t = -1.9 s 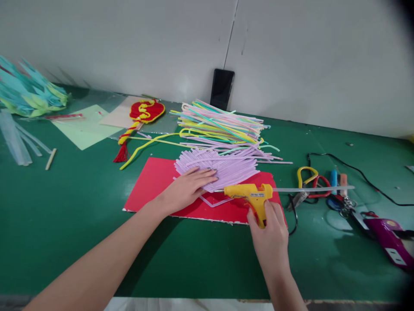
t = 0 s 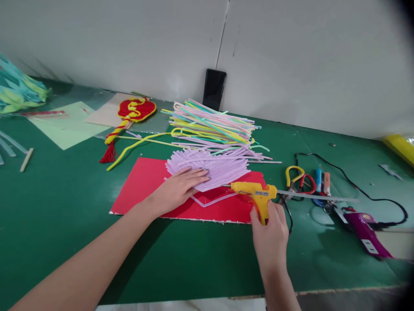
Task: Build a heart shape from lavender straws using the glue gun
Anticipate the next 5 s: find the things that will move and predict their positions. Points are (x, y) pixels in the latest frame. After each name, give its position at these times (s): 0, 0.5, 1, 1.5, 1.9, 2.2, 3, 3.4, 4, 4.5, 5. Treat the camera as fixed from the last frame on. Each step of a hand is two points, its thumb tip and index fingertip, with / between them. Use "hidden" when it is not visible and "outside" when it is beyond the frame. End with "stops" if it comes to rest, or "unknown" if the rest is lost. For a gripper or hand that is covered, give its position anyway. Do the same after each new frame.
yellow hot glue gun: (259, 193) (261, 192) (264, 192) (265, 192) (266, 191) (268, 191) (271, 190) (272, 190) (274, 190) (276, 189) (300, 178)
right hand: (256, 208)/(259, 199) (258, 207)/(261, 198) (261, 207)/(263, 199) (264, 207)/(265, 198) (264, 207)/(265, 198) (265, 207)/(267, 197) (269, 206)/(271, 196) (270, 205)/(274, 196) (270, 205)/(274, 196) (272, 205)/(277, 195) (286, 185)/(296, 186)

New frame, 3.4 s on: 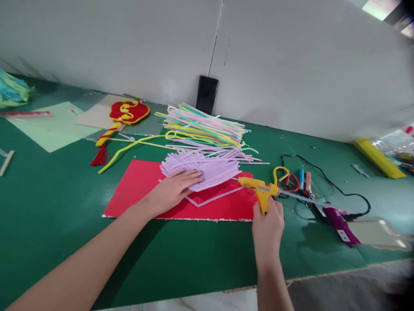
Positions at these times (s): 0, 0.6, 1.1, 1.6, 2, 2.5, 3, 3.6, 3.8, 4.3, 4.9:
yellow hot glue gun: (261, 189) (263, 189) (264, 188) (285, 177) (274, 175) stops
right hand: (259, 203)/(263, 194) (259, 203)/(263, 195) (261, 203)/(266, 194) (273, 184)/(282, 185) (268, 179)/(281, 177) (234, 191)/(231, 191) (234, 187)/(231, 190) (235, 186)/(230, 188) (236, 185)/(231, 186) (237, 181)/(234, 182) (236, 180)/(232, 178)

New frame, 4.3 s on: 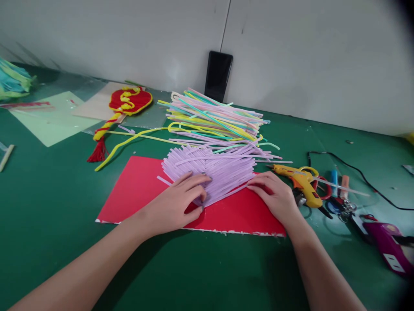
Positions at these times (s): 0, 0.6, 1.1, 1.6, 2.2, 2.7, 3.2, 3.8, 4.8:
left hand: (200, 207)/(204, 205) (200, 207)/(204, 204) (200, 207)/(204, 204) (198, 209)/(204, 205) (198, 207)/(204, 206) (233, 189)/(232, 187) (229, 190)/(233, 189) stops

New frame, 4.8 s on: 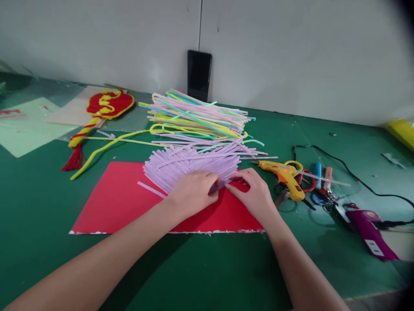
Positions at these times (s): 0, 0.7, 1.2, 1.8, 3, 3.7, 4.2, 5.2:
right hand: (229, 184)/(229, 180) (229, 184)/(230, 180) (231, 181)/(229, 180) (242, 174)/(238, 175) (237, 181)/(231, 182) stops

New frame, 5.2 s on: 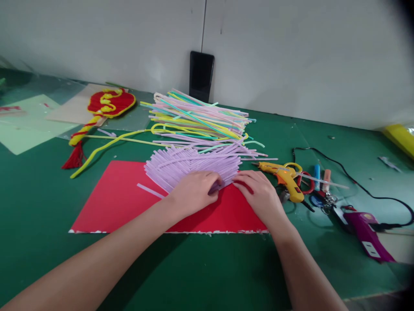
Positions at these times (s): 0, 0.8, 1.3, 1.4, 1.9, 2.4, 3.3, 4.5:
left hand: (214, 192)/(221, 186) (215, 192)/(220, 187) (216, 191)/(220, 187) (216, 191)/(220, 186) (217, 186)/(222, 186) (211, 190)/(208, 188) (213, 190)/(213, 192) (214, 185)/(223, 181)

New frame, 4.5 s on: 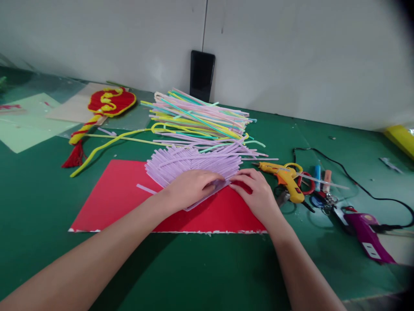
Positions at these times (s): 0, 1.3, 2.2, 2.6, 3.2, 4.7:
left hand: (214, 185)/(224, 181) (213, 186)/(222, 180) (216, 186)/(227, 183) (215, 186)/(227, 183) (216, 186)/(226, 182) (187, 209)/(189, 206)
right hand: (233, 184)/(229, 180) (234, 184)/(230, 181) (234, 184)/(231, 180) (245, 177)/(237, 175) (244, 177)/(237, 175) (205, 201)/(198, 200)

